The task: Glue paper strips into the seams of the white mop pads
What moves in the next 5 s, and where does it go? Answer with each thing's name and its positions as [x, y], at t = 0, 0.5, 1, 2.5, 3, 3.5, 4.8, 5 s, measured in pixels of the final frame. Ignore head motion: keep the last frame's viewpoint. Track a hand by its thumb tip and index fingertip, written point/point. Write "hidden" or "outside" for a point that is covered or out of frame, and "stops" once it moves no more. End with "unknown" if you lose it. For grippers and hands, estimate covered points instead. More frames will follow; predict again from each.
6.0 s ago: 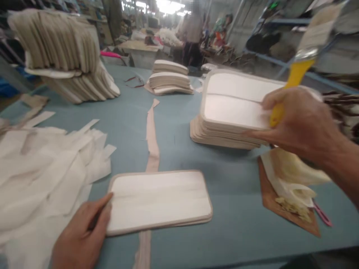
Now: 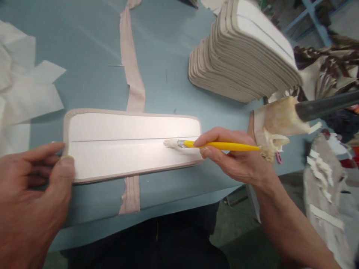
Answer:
yellow-handled glue brush: [210, 145] [249, 144] [230, 137] [135, 155] [144, 147] [152, 140] [135, 219] [141, 189]
white paper strip: hidden hidden hidden hidden hidden hidden outside [97, 229]
right hand: [197, 147]/[195, 150] [233, 144]/[228, 145] [212, 129]/[211, 140] [111, 146]/[109, 160] unknown

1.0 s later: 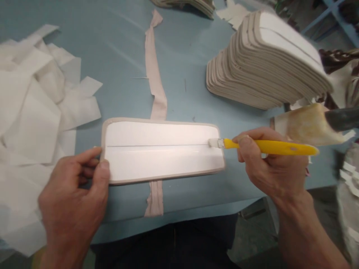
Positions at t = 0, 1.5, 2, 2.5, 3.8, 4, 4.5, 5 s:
yellow-handled glue brush: [258, 146] [177, 162] [184, 156] [191, 149] [179, 223] [180, 194] [144, 139] [149, 135]
white paper strip: hidden hidden hidden hidden outside [141, 228] [133, 159] [130, 153]
left hand: [103, 162]/[98, 150] [84, 180]/[90, 174] [29, 158]/outside [24, 132]/[19, 113] unknown
right hand: [238, 138]/[236, 148] [153, 153]/[149, 165] unknown

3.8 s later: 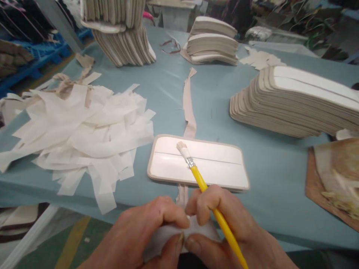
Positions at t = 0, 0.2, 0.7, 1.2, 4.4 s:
yellow-handled glue brush: [208, 198] [208, 183] [183, 147] [186, 145] [277, 150]
white paper strip: [185, 235] [181, 199] [172, 159] [171, 156] [197, 157]
right hand: [184, 228]/[199, 224] [193, 197]/[199, 204] [177, 157]/[174, 160] [179, 154]/[177, 154] [247, 160]/[250, 160]

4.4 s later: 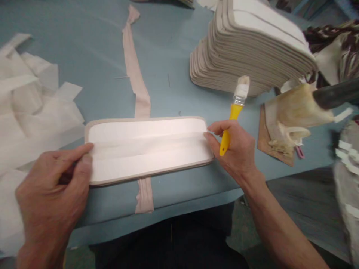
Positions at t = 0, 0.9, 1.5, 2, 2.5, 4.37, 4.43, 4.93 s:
yellow-handled glue brush: [234, 116] [204, 123] [203, 123] [204, 122] [167, 148] outside outside outside
white mop pad with beige trim: [266, 22] [266, 22] [266, 22] [266, 22] [266, 22] [266, 22] [266, 22] [261, 17]
left hand: [88, 161]/[89, 146] [107, 146]/[107, 148] [77, 144]/[77, 146] [163, 174]/[150, 145] [167, 177]/[152, 146] unknown
right hand: [207, 134]/[210, 133] [189, 142]/[191, 140] [188, 142]/[189, 137] [189, 142]/[190, 138] [155, 167]/[149, 164] [329, 45]/[305, 49] [318, 28]/[302, 38] [253, 52]/[279, 29]

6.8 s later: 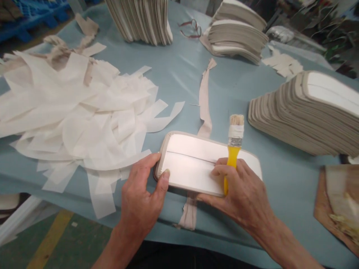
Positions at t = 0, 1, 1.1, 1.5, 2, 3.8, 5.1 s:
yellow-handled glue brush: [233, 155] [281, 157] [249, 166] [218, 164] [218, 162] [342, 209] [304, 173]
right hand: [198, 192]/[214, 176] [346, 156]/[252, 155] [307, 152]/[224, 157] [214, 149]/[202, 163] [203, 151]/[204, 162] [309, 195]/[303, 195] [287, 169]/[279, 175]

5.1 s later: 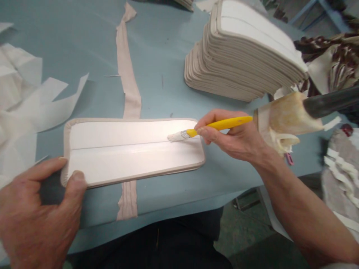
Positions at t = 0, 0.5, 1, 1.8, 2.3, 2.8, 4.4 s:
yellow-handled glue brush: [210, 128] [254, 132] [194, 132] [114, 142] [149, 146] [192, 151] [105, 136]
white paper strip: [62, 109] [62, 109] [62, 109] [62, 109] [62, 109] [62, 109] [126, 155]
right hand: [192, 130]/[197, 137] [227, 129]/[231, 139] [182, 124]/[194, 142] [97, 128]/[113, 148] unknown

